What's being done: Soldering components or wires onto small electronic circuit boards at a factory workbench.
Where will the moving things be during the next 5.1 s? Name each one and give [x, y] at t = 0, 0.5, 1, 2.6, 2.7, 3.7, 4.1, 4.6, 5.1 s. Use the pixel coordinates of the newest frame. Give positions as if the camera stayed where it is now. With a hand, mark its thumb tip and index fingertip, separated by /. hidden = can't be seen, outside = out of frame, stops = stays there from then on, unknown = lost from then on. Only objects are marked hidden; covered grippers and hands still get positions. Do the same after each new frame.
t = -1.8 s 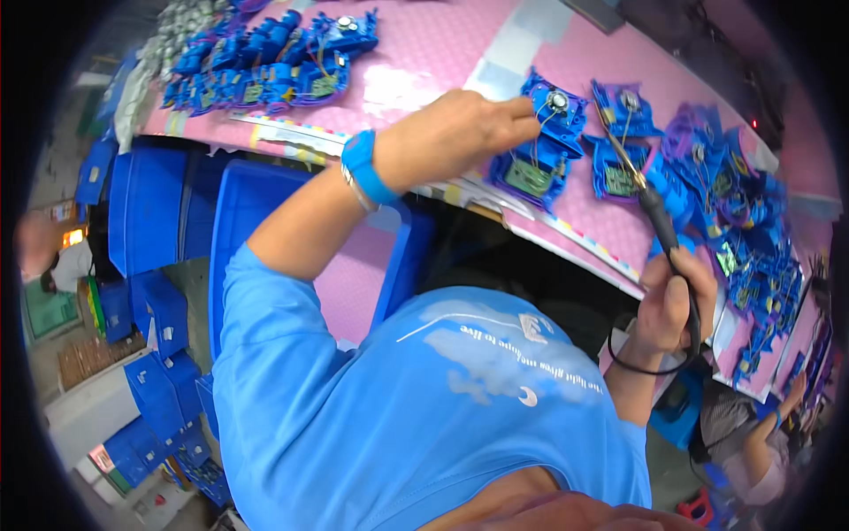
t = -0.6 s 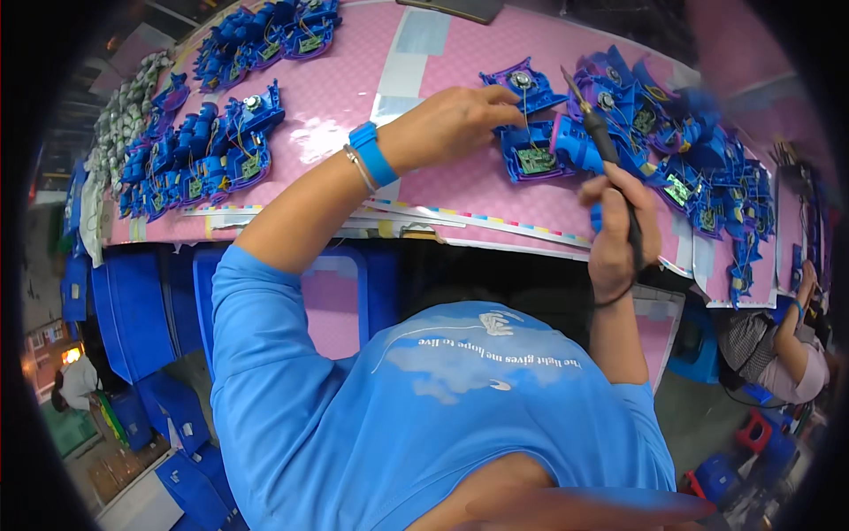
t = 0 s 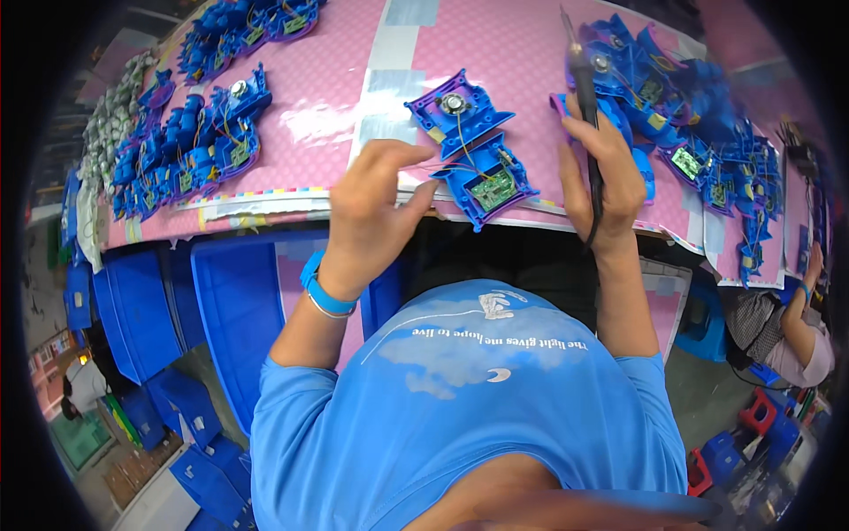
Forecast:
black soldering iron: [586, 100] [524, 119] [523, 111] [515, 161] [515, 161] [499, 151] stops
thin solder wire: hidden hidden [457, 178] [428, 129] [428, 129] [414, 126] [420, 123] [412, 149] [435, 152]
left hand: [425, 183]/[430, 148] [434, 167]/[433, 107] [452, 188]/[444, 146] [420, 139]/[415, 141] [420, 139]/[416, 140] [406, 139]/[403, 140] [414, 136]/[410, 135] [410, 142]/[415, 126] [426, 151]/[427, 136]
right hand: [568, 148]/[568, 120] [498, 201]/[517, 165] [494, 182]/[516, 153] [547, 208]/[536, 182] [547, 208]/[536, 182] [535, 190]/[524, 163] [532, 194]/[523, 168] [537, 194]/[526, 166] [542, 196]/[529, 167]

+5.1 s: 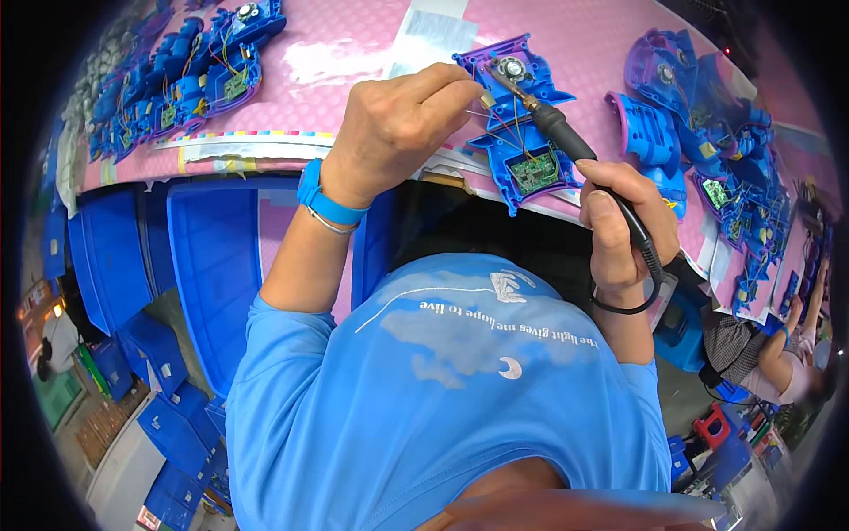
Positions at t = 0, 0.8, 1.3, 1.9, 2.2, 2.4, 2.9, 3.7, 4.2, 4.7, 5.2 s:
black soldering iron: [564, 137] [563, 134] [576, 139] [591, 151] [586, 149] [583, 148] [581, 143] [597, 149] [634, 157] [649, 164] [710, 172]
blue toy shell with circuit board: [520, 125] [520, 125] [520, 125] [520, 125] [520, 125] [520, 125] [520, 125] [520, 125] [527, 113] outside outside
left hand: [466, 111]/[474, 95] [467, 112]/[468, 94] [454, 116]/[472, 103] [460, 134]/[478, 120] [480, 123]/[500, 109] [481, 113]/[499, 94] [477, 117]/[502, 93] [480, 118]/[496, 98] [469, 121]/[506, 108] outside [496, 22]/[535, 21]
right hand: [595, 195]/[587, 160] [592, 194]/[587, 156] [598, 205]/[596, 175] [617, 218]/[612, 187] [612, 212]/[609, 183] [609, 210]/[605, 180] [611, 204]/[608, 165] [624, 218]/[618, 184] [655, 225]/[654, 188] [667, 231]/[667, 193] [691, 215]/[700, 193]

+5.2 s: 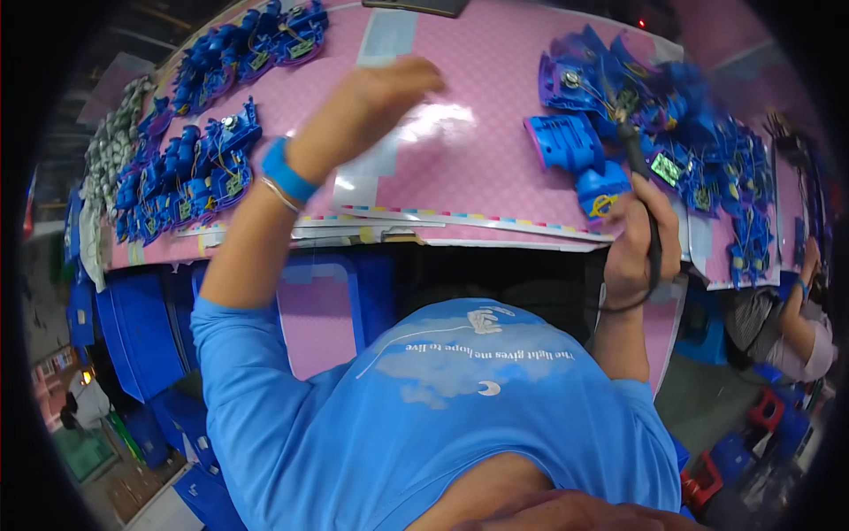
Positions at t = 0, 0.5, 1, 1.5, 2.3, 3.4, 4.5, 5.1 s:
black soldering iron: [634, 153] [634, 182] [550, 146] [546, 140] [540, 159] [534, 152] [541, 189] [516, 196]
blue toy shell with circuit board: [584, 162] [570, 174] [492, 169] [487, 173] [481, 177] [471, 182] stops
thin solder wire: hidden hidden hidden hidden [474, 201] hidden [422, 170] [423, 169]
left hand: [411, 98]/[439, 85] [523, 147]/[542, 132] [416, 132]/[410, 111] [444, 198]/[437, 162] [480, 212]/[478, 198] [472, 264]/[460, 141] [416, 181]/[411, 182] [415, 184]/[409, 184]
right hand: [630, 203]/[632, 178] [593, 231]/[612, 202] [530, 217]/[542, 175] [529, 189]/[535, 160] [496, 254]/[522, 194] [485, 248]/[519, 187] [565, 255]/[557, 211] [555, 245]/[543, 208]

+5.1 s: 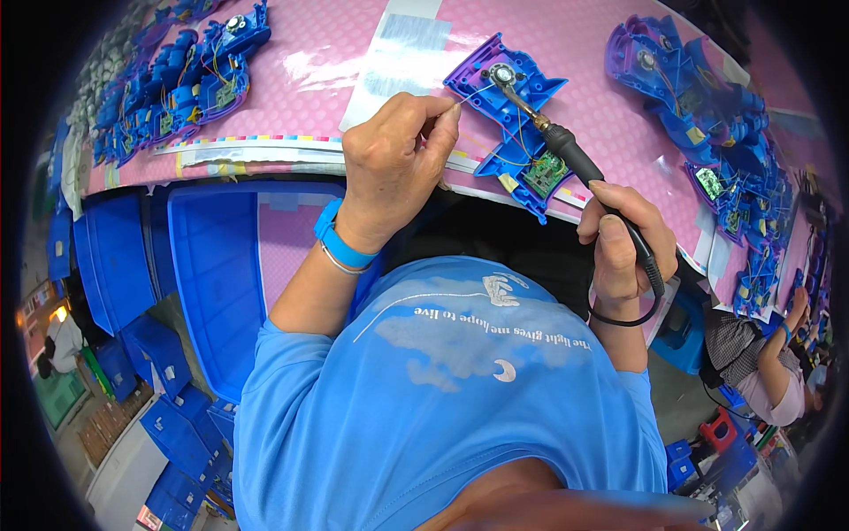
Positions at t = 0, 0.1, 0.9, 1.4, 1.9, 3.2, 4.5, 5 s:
black soldering iron: [573, 157] [571, 155] [557, 143] [555, 143] [563, 147] [563, 147] [585, 155] [586, 155]
thin solder wire: [467, 98] [468, 97] [454, 98] [457, 95] [452, 152] [459, 146] hidden hidden
left hand: [453, 113]/[447, 111] [454, 113]/[449, 111] [439, 111]/[436, 109] [447, 106]/[443, 106] [447, 120]/[461, 103] [457, 120]/[467, 107] [474, 127]/[489, 110] [473, 124]/[489, 104]
right hand: [605, 224]/[597, 179] [604, 221]/[597, 179] [596, 205]/[583, 164] [593, 203]/[582, 164] [600, 209]/[588, 170] [598, 212]/[589, 168] [623, 217]/[609, 182] unknown

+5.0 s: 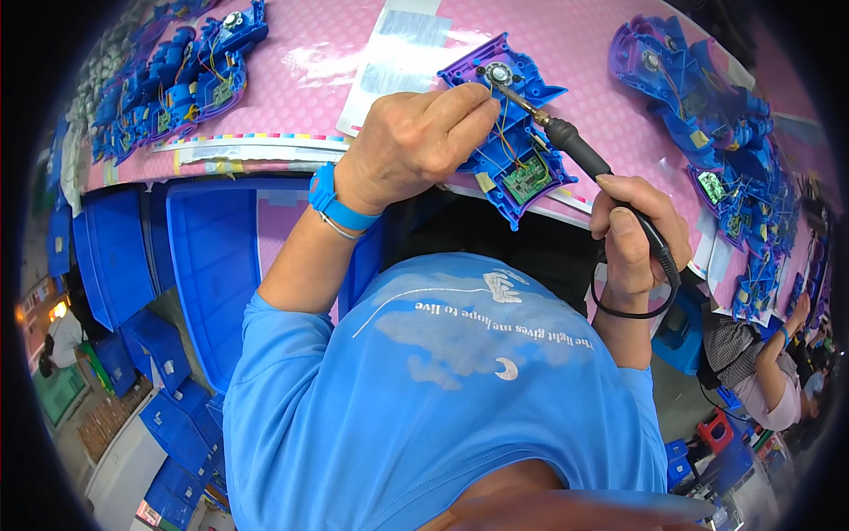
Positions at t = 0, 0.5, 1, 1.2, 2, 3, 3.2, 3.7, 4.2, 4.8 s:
black soldering iron: [587, 158] [588, 158] [609, 155] [638, 162] [672, 158] [753, 151] [726, 132] [698, 133] [669, 130] [621, 134]
blue toy shell with circuit board: [509, 130] [509, 130] [509, 130] [522, 115] outside outside outside outside outside hidden
blue toy shell with circuit board: [669, 94] [669, 94] [669, 94] [669, 94] [669, 94] [676, 100] [662, 94] [641, 108] [590, 116] [546, 129]
left hand: [473, 123]/[489, 103] [474, 125]/[490, 105] [459, 175]/[480, 154] [461, 134]/[498, 122] outside [622, 71]/[642, 66] [600, 80]/[607, 74] [584, 95]/[604, 86] [519, 87]/[528, 82] [502, 204]/[525, 113]

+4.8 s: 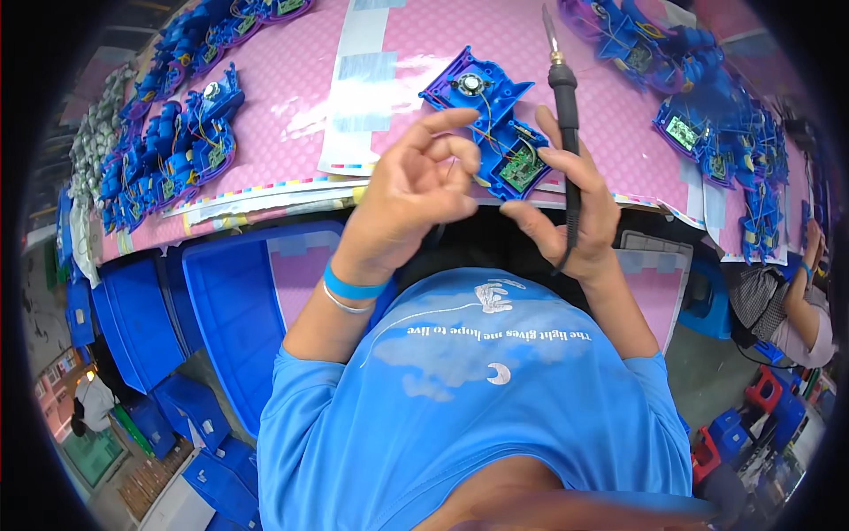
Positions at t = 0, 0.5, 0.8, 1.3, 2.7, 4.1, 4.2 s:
black soldering iron: [566, 109] [558, 80] [608, 83] [560, 151] [538, 138] [547, 131] [548, 131]
thin solder wire: hidden hidden [441, 116] [440, 111] [420, 107] [448, 173] [444, 175]
left hand: [472, 203]/[476, 117] [512, 209]/[512, 154] [436, 130]/[436, 118] [423, 129]/[423, 119] [410, 134]/[411, 127] [443, 137]/[455, 129] [440, 133]/[450, 122]
right hand: [502, 209]/[542, 144] [507, 165]/[549, 117] [598, 167]/[595, 130] [597, 207]/[586, 172] [583, 186]/[568, 152] [592, 179]/[575, 144] [594, 178]/[577, 143]

